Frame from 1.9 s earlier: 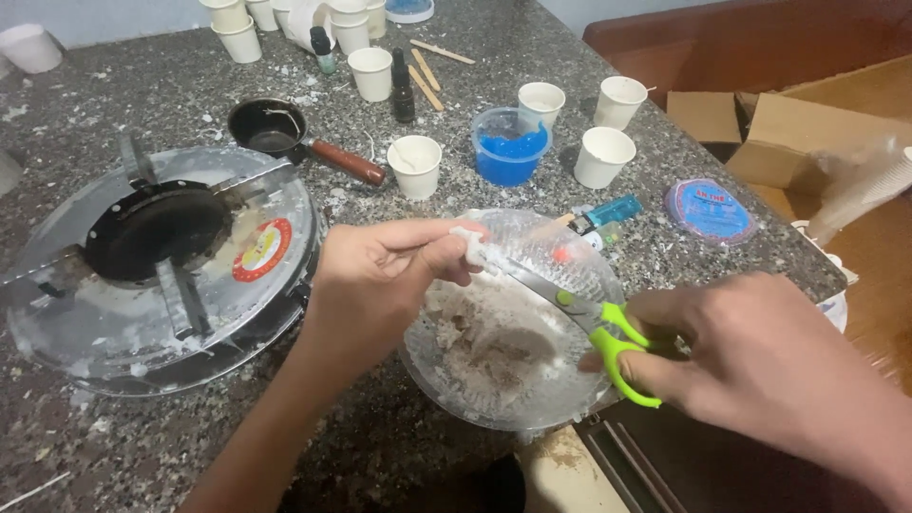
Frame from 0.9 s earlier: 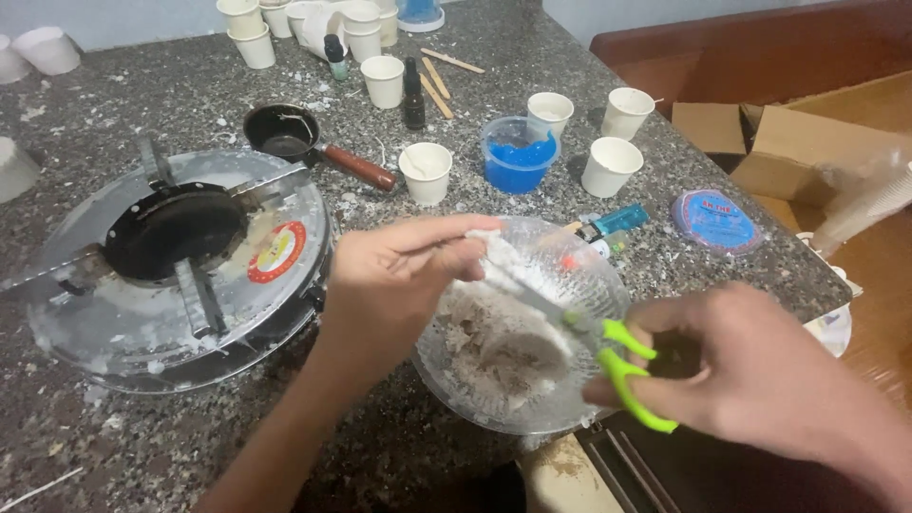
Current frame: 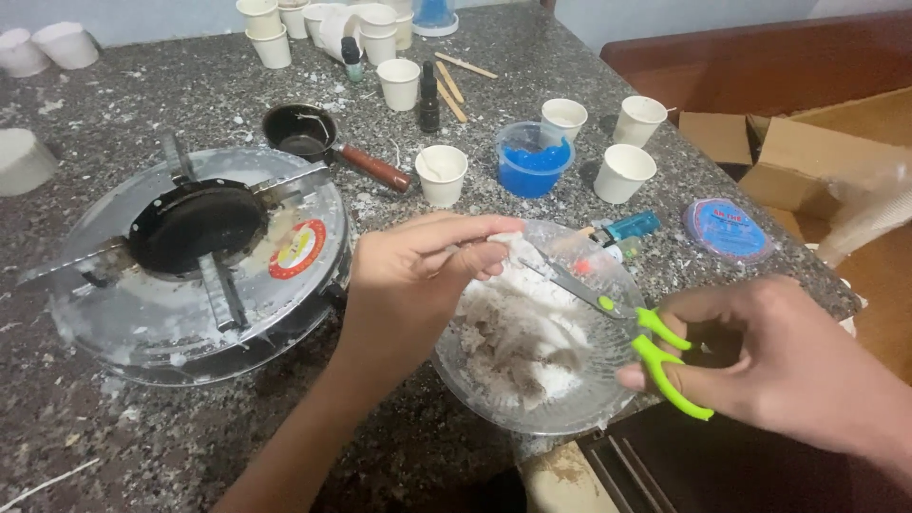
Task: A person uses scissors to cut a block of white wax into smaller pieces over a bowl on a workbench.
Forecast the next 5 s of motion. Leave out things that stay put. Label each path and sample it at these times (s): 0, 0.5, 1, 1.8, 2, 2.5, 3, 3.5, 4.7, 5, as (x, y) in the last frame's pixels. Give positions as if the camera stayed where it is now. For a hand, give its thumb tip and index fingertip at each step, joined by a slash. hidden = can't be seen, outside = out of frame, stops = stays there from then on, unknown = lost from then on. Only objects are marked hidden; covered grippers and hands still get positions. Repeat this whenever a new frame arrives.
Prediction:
green-handled scissors: (617, 311) (607, 312) (626, 302) (612, 313) (619, 301) (609, 319) (605, 324) (614, 313) (602, 299) (602, 311)
small white wax piece: (504, 244) (500, 247) (497, 242) (508, 251) (502, 246) (513, 253) (517, 260) (504, 241) stops
left hand: (499, 248)/(517, 233) (493, 253)/(504, 236) (490, 246)/(506, 230) (495, 264)/(513, 247) (493, 252)/(512, 238) (506, 254)/(516, 242) (501, 265)/(523, 249) (491, 244)/(509, 235) (488, 239)/(491, 227) (492, 242)/(494, 229)
right hand: (620, 387)/(697, 386) (625, 382)/(704, 394) (633, 377)/(687, 378) (632, 374)/(698, 385) (649, 354)/(685, 377) (613, 391)/(677, 391) (620, 388)/(645, 390) (624, 381)/(709, 378) (623, 357)/(686, 379) (605, 378)/(665, 385)

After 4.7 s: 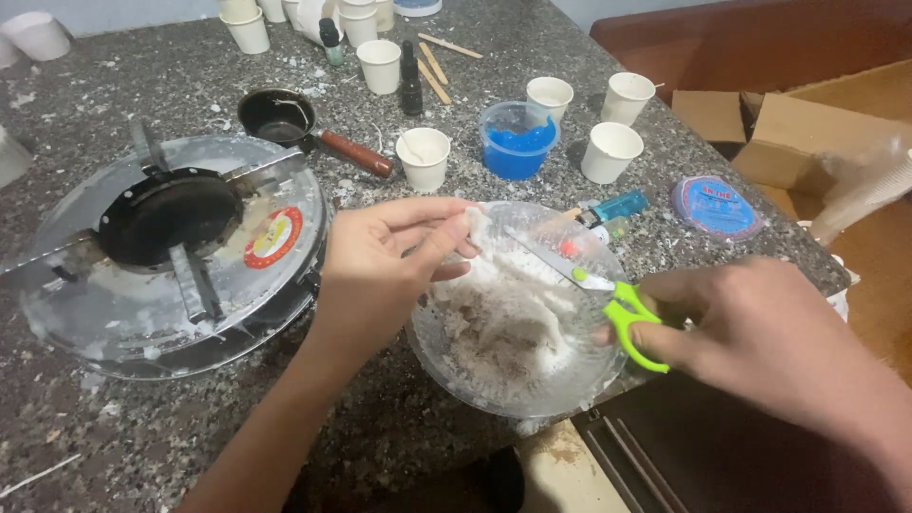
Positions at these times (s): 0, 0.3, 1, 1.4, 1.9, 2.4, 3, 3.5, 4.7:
green-handled scissors: (590, 281) (590, 293) (575, 297) (578, 284) (578, 278) (568, 285) (578, 281) (577, 288) (581, 289)
left hand: (469, 223)/(473, 210) (472, 225)/(476, 212) (492, 234)/(489, 221) (483, 221)/(487, 198) (480, 220)/(488, 194) (481, 222)/(492, 207) (474, 217)/(485, 192) (485, 228)/(496, 209) (484, 231)/(499, 215)
right hand: (611, 338)/(675, 359) (593, 360)/(653, 365) (601, 351)/(649, 361) (605, 337)/(615, 342) (608, 321)/(665, 346) (602, 331)/(667, 348) (606, 327)/(684, 347) (604, 331)/(688, 353) (603, 333)/(694, 357)

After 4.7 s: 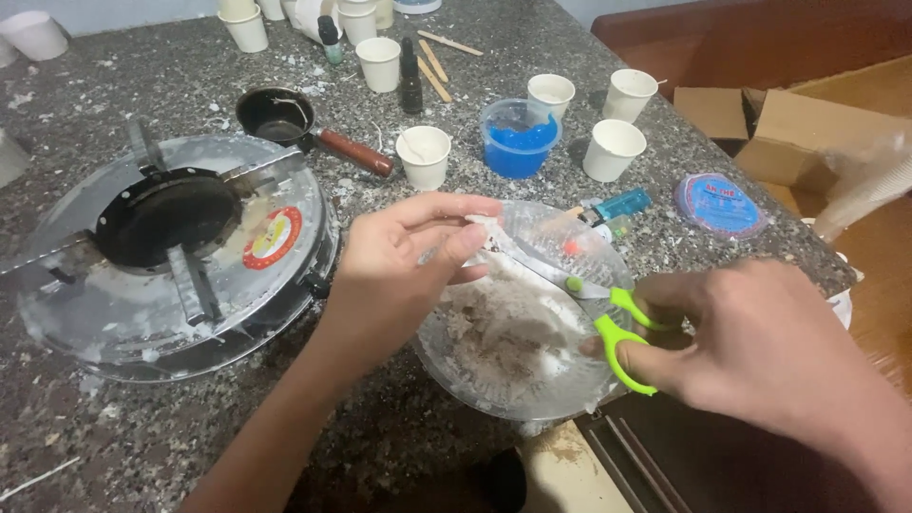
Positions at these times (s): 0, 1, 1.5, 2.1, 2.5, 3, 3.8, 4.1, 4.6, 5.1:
green-handled scissors: (584, 291) (587, 294) (600, 290) (593, 301) (603, 296) (607, 320) (605, 290) (625, 289) (555, 284) (615, 304)
small white wax piece: (483, 225) (487, 236) (487, 236) (493, 245) (497, 245) (507, 241) (494, 253) (483, 245) (469, 230) (467, 232)
left hand: (486, 233)/(502, 216) (489, 247)/(501, 227) (490, 244)/(499, 222) (497, 256)/(502, 230) (495, 256)/(501, 231) (502, 246)/(522, 228) (492, 257)/(499, 234) (483, 251)/(489, 232) (468, 229)/(477, 207) (468, 236)/(476, 216)
right hand: (606, 335)/(699, 359) (620, 347)/(707, 352) (630, 333)/(656, 344) (630, 351)/(688, 364) (634, 343)/(662, 355) (641, 375)/(700, 390) (648, 333)/(672, 333) (693, 338)/(699, 334) (615, 318)/(616, 309) (678, 337)/(738, 339)

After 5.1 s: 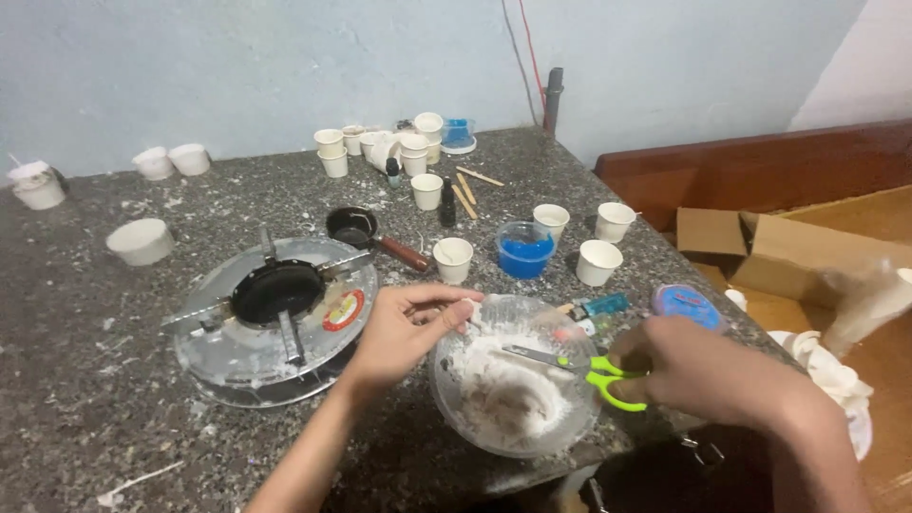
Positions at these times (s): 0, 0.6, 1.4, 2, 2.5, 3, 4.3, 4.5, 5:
green-handled scissors: (574, 365) (565, 354) (553, 331) (553, 336) (569, 334) (566, 340) (572, 351) stops
small white wax piece: (475, 306) (477, 310) (473, 298) (486, 307) (488, 312) (488, 313) (489, 315) stops
left hand: (474, 308)/(481, 298) (478, 312)/(487, 298) (474, 309)/(487, 288) (483, 316)/(491, 297) (486, 319)/(495, 313) (486, 317)/(495, 311) (487, 320)/(492, 317) stops
right hand: (619, 392)/(654, 392) (600, 380)/(641, 383) (583, 367)/(630, 369) (582, 369)/(621, 374) (607, 366)/(641, 366) (598, 382)/(647, 373) (607, 389)/(657, 387) (605, 390)/(661, 386) (601, 392)/(653, 392)

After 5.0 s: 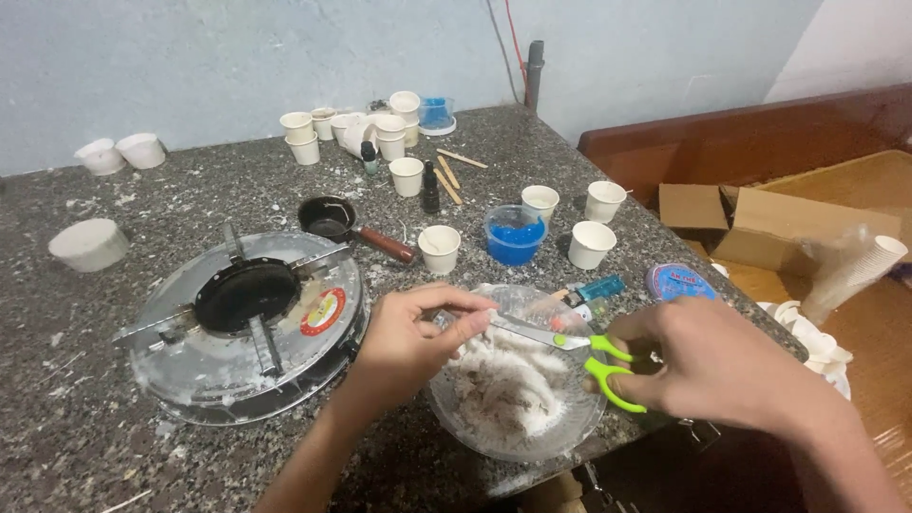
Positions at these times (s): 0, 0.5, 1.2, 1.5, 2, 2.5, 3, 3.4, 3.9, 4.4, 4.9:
green-handled scissors: (570, 343) (580, 344) (568, 347) (576, 340) (578, 341) (569, 350) (580, 344) (576, 344) (576, 343) (590, 340) (575, 349)
right hand: (607, 383)/(663, 381) (634, 381)/(670, 379) (599, 384)/(650, 390) (621, 375)/(662, 383) (611, 381)/(670, 381) (615, 389)/(672, 381) (620, 384)/(642, 403) (612, 383)/(678, 377) (623, 383)/(673, 382) (626, 379)/(686, 381) (607, 388)/(672, 385)

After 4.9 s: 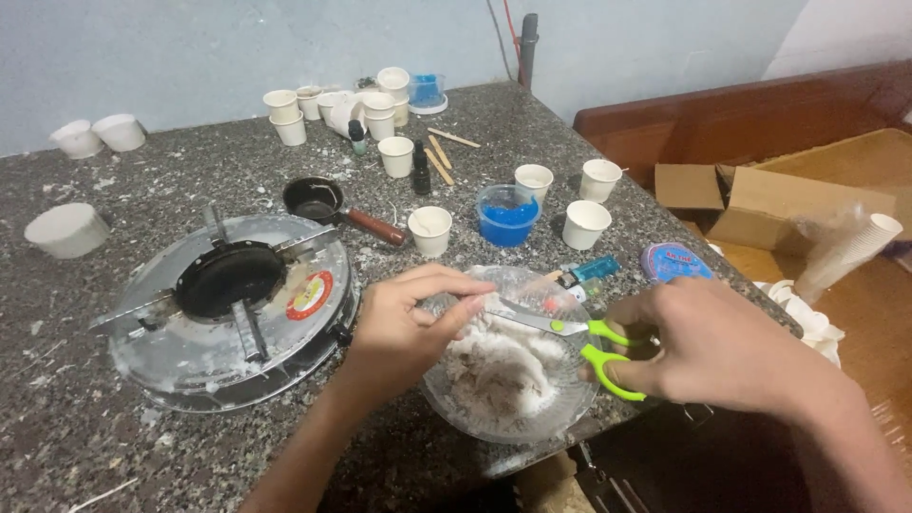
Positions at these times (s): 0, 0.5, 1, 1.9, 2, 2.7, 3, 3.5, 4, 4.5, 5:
right hand: (600, 369)/(666, 364) (623, 360)/(665, 357) (618, 364)/(681, 355) (623, 358)/(665, 357) (625, 358)/(665, 367) (598, 368)/(661, 364) (605, 368)/(667, 359) (612, 364)/(658, 362) (618, 365)/(649, 364) (598, 357)/(655, 363) (600, 359)/(651, 360)

